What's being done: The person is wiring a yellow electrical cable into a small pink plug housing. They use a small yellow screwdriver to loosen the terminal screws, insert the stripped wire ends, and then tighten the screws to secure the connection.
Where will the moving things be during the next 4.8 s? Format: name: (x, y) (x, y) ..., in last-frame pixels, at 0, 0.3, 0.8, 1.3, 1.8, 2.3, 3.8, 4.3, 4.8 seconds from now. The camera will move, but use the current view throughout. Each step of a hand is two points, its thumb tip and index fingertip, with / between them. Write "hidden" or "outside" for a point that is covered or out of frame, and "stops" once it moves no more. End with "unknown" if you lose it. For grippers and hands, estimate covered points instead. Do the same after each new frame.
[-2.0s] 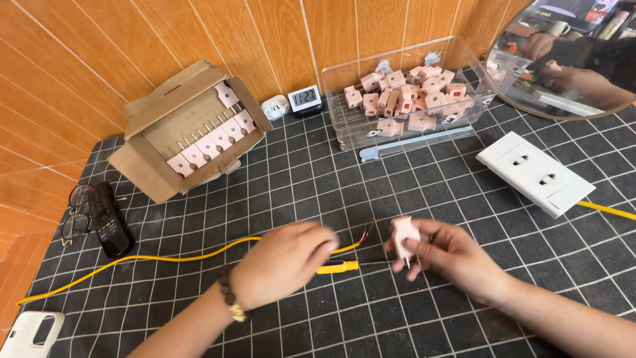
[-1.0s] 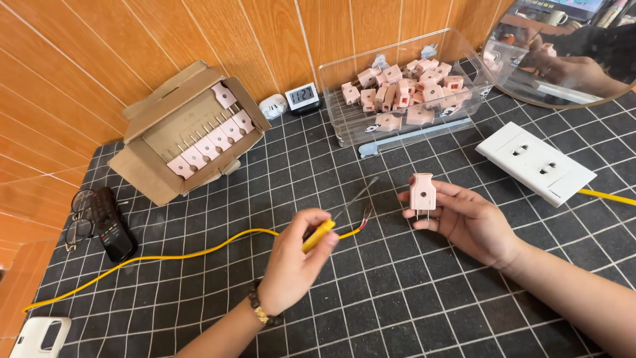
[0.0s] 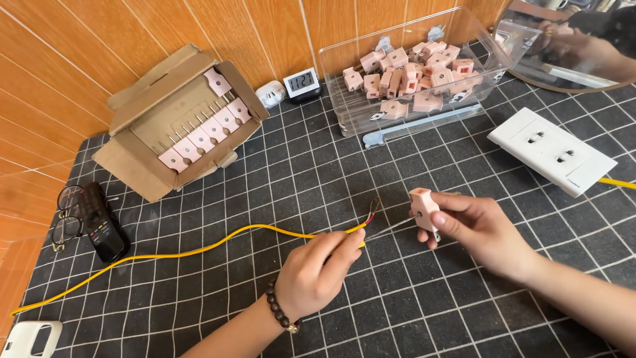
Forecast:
pink plug housing front half: (422, 211) (425, 226) (427, 208) (428, 203) (426, 207) (422, 209) (417, 213) (418, 212) (414, 218)
pink plug housing back half: (428, 208) (432, 223) (433, 205) (430, 202) (429, 206) (428, 206) (423, 211) (424, 210) (420, 216)
left hand: (354, 244)/(360, 232) (352, 245)/(369, 264) (343, 242)/(361, 228) (356, 259)/(363, 243) (354, 257)/(359, 240) (351, 255)/(359, 239) (340, 241)/(351, 235) (346, 244)/(351, 224) (333, 235)/(349, 235)
right hand: (434, 219)/(409, 199) (435, 251)/(418, 212) (438, 216)/(416, 203) (447, 203)/(413, 193) (444, 207)/(411, 196) (434, 231)/(420, 196) (425, 237)/(415, 204) (424, 234)/(411, 200) (420, 238)/(407, 208)

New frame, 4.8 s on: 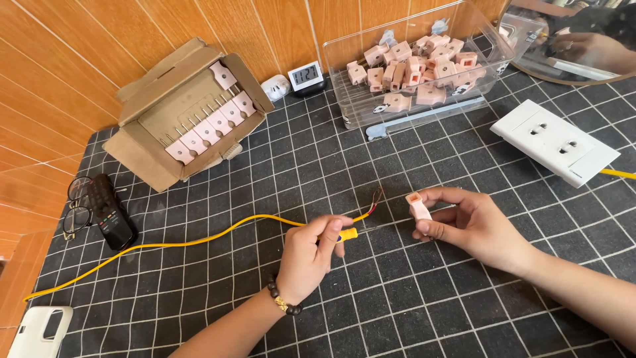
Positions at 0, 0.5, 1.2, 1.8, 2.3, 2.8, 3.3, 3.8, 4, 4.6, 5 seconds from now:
pink plug housing front half: (416, 209) (420, 204) (418, 206) (418, 207) (417, 207) (421, 205) (424, 200) (422, 201) (417, 198) (426, 193) (433, 185)
pink plug housing back half: (422, 207) (425, 202) (423, 205) (423, 206) (422, 206) (427, 204) (431, 199) (429, 201) (434, 199) (458, 192) (456, 221)
metal plug prong: hidden hidden hidden hidden hidden hidden (424, 223) (423, 225) (427, 220) (426, 231) (425, 239)
metal plug prong: hidden hidden hidden hidden hidden hidden (427, 224) (426, 225) (433, 221) (450, 227) (451, 236)
left hand: (336, 224)/(352, 225) (357, 240)/(359, 222) (343, 227)/(354, 228) (350, 230)/(355, 220) (341, 226)/(353, 229) (354, 236)/(361, 218) stops
right hand: (422, 228)/(409, 199) (424, 224)/(413, 198) (423, 227)/(413, 201) (422, 231)/(411, 202) (421, 230)/(411, 201) (421, 219)/(417, 201) (428, 203)/(411, 195) (427, 200)/(410, 192) (433, 192)/(408, 197) (434, 196)/(428, 188) (440, 192)/(434, 182)

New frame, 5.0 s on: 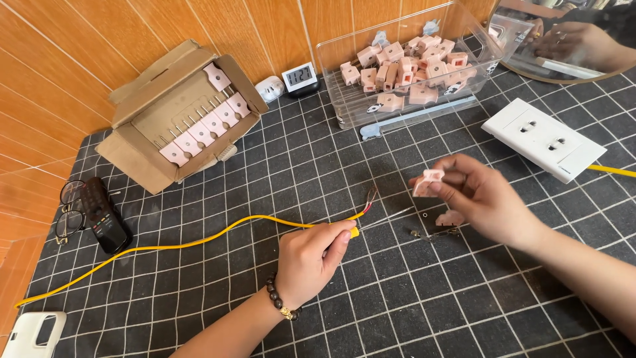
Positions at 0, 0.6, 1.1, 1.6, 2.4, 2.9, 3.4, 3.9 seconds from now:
pink plug housing front half: (426, 183) (462, 165) (450, 189) (468, 159) (480, 178) (468, 204) (469, 201) (469, 196)
pink plug housing back half: (449, 218) (449, 218) (457, 200) (472, 169) (463, 200) (463, 200) (462, 198) (461, 194)
right hand: (433, 190)/(428, 180) (467, 157)/(454, 160) (453, 195)/(441, 196) (485, 155)/(476, 148) (470, 189)/(475, 176) (475, 201)/(461, 179) (457, 219)/(486, 200) (466, 216)/(473, 186)

